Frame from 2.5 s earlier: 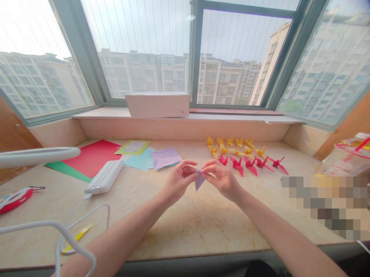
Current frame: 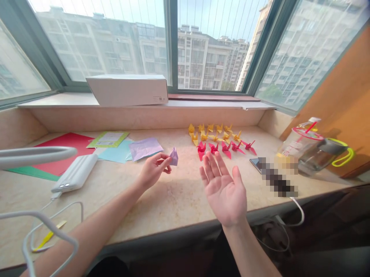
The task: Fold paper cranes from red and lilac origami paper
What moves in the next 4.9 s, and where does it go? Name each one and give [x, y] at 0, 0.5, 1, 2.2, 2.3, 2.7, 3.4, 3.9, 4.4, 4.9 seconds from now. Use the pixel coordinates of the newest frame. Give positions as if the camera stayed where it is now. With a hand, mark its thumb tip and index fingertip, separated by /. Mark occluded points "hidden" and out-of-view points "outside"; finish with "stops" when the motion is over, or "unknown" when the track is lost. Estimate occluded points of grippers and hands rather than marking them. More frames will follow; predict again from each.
lilac paper crane: [173, 158] [174, 158] [172, 155] [173, 150] [173, 152] [174, 154] stops
left hand: [174, 158]/[173, 161] [173, 159]/[173, 162] [170, 155]/[170, 154] [174, 154]/[177, 149] [175, 156]/[177, 150] [172, 156]/[174, 154] [174, 157]/[174, 158] [174, 158]/[175, 152] [172, 158]/[174, 157] [173, 159]/[174, 160]
right hand: [239, 166]/[217, 153] [224, 160]/[224, 158] [208, 161]/[206, 151] [174, 157]/[174, 148] [175, 158]/[174, 149] [180, 158]/[177, 156] [179, 156]/[181, 152] [177, 159]/[179, 154] [177, 159]/[177, 154] [180, 159]/[177, 161]

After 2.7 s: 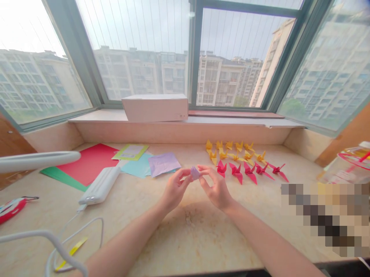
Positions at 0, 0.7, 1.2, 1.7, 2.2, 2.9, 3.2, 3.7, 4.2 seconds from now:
lilac paper crane: [195, 173] [195, 175] [196, 175] [196, 177] [197, 177] [194, 181] [195, 180] [194, 179] [197, 178]
left hand: [193, 175]/[195, 174] [195, 178]/[195, 177] [195, 178]/[196, 172] [194, 178]/[195, 176] [196, 180]/[196, 181] [197, 181]/[194, 167] [193, 180]/[197, 172] [193, 179]/[197, 172] [195, 182]/[197, 177]
right hand: [201, 178]/[198, 176] [200, 176]/[202, 171] [199, 179]/[200, 173] [199, 180]/[198, 173] [202, 180]/[198, 182] [201, 184]/[197, 184] [201, 184]/[196, 183] [200, 183]/[196, 180] [202, 178]/[200, 177]

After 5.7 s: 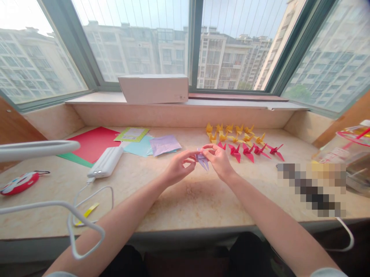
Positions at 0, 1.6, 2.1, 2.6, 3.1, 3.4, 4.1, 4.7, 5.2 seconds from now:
lilac paper crane: [202, 159] [192, 152] [195, 156] [190, 150] [194, 157] [196, 157] [200, 159] [196, 163] [194, 162]
left hand: [197, 164]/[203, 155] [193, 155]/[190, 158] [194, 157]/[191, 161] [192, 154]/[190, 155] [194, 154]/[199, 158] [196, 154]/[201, 160] [201, 160]/[199, 164] [199, 158]/[199, 163] [198, 156]/[197, 164]

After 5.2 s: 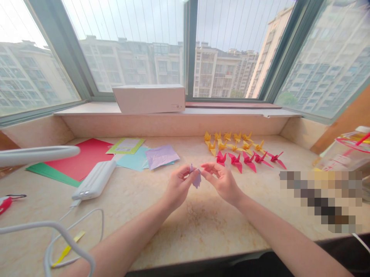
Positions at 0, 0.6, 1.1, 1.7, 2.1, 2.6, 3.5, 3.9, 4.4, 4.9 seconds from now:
left hand: [199, 171]/[199, 179] [199, 170]/[198, 178] [200, 172]/[199, 177] [200, 174]/[200, 177] [202, 174]/[200, 181] [205, 176]/[201, 184] [203, 176]/[197, 187] [205, 174]/[205, 177] [201, 170]/[200, 176] [201, 170]/[198, 176]
right hand: [202, 172]/[201, 169] [203, 173]/[202, 176] [203, 174]/[202, 178] [204, 176]/[202, 178] [206, 175]/[206, 177] [205, 175]/[205, 177] [204, 177]/[204, 179] [203, 172]/[202, 176] [203, 172]/[201, 167] [205, 176]/[202, 175]

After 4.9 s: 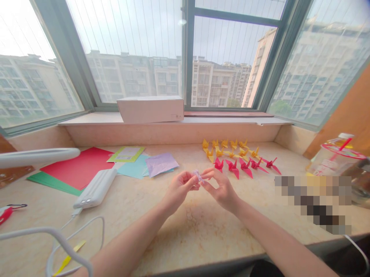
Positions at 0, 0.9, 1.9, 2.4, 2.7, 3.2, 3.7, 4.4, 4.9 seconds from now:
lilac paper crane: [199, 178] [202, 174] [209, 164] [197, 170] [194, 178] [199, 183] [202, 177] [203, 180] [209, 180]
left hand: [199, 176]/[197, 182] [197, 175]/[194, 181] [192, 170]/[190, 170] [196, 174]/[191, 169] [192, 172]/[190, 171] [198, 176]/[200, 179] [202, 178]/[202, 189] [206, 186]/[204, 194] [208, 191]/[206, 196]
right hand: [203, 181]/[201, 181] [210, 169]/[208, 174] [216, 164]/[214, 167] [200, 178]/[200, 182] [196, 185]/[198, 191] [201, 179]/[202, 181] [204, 174]/[206, 177] [208, 174]/[205, 175] [215, 165]/[213, 173]

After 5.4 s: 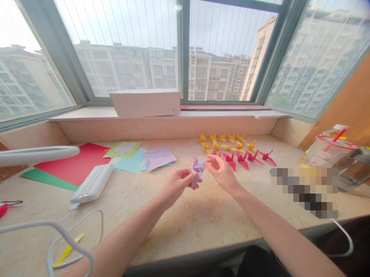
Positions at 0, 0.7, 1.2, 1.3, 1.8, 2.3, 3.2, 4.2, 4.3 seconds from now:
lilac paper crane: [198, 168] [200, 173] [199, 176] [199, 176] [199, 177] [198, 178] [197, 183] [254, 176] [255, 176]
left hand: [199, 173]/[198, 183] [190, 168]/[191, 161] [189, 169]/[191, 170] [189, 169]/[191, 170] [191, 168]/[190, 170] [191, 169]/[193, 168] [193, 179]/[194, 180] [188, 175]/[186, 181] [188, 175]/[186, 181]
right hand: [206, 163]/[206, 159] [202, 167]/[201, 173] [201, 171]/[199, 177] [201, 171]/[199, 177] [201, 171]/[200, 177] [200, 173]/[199, 175] [198, 177]/[199, 177] [258, 173]/[256, 173] [259, 173]/[258, 174]

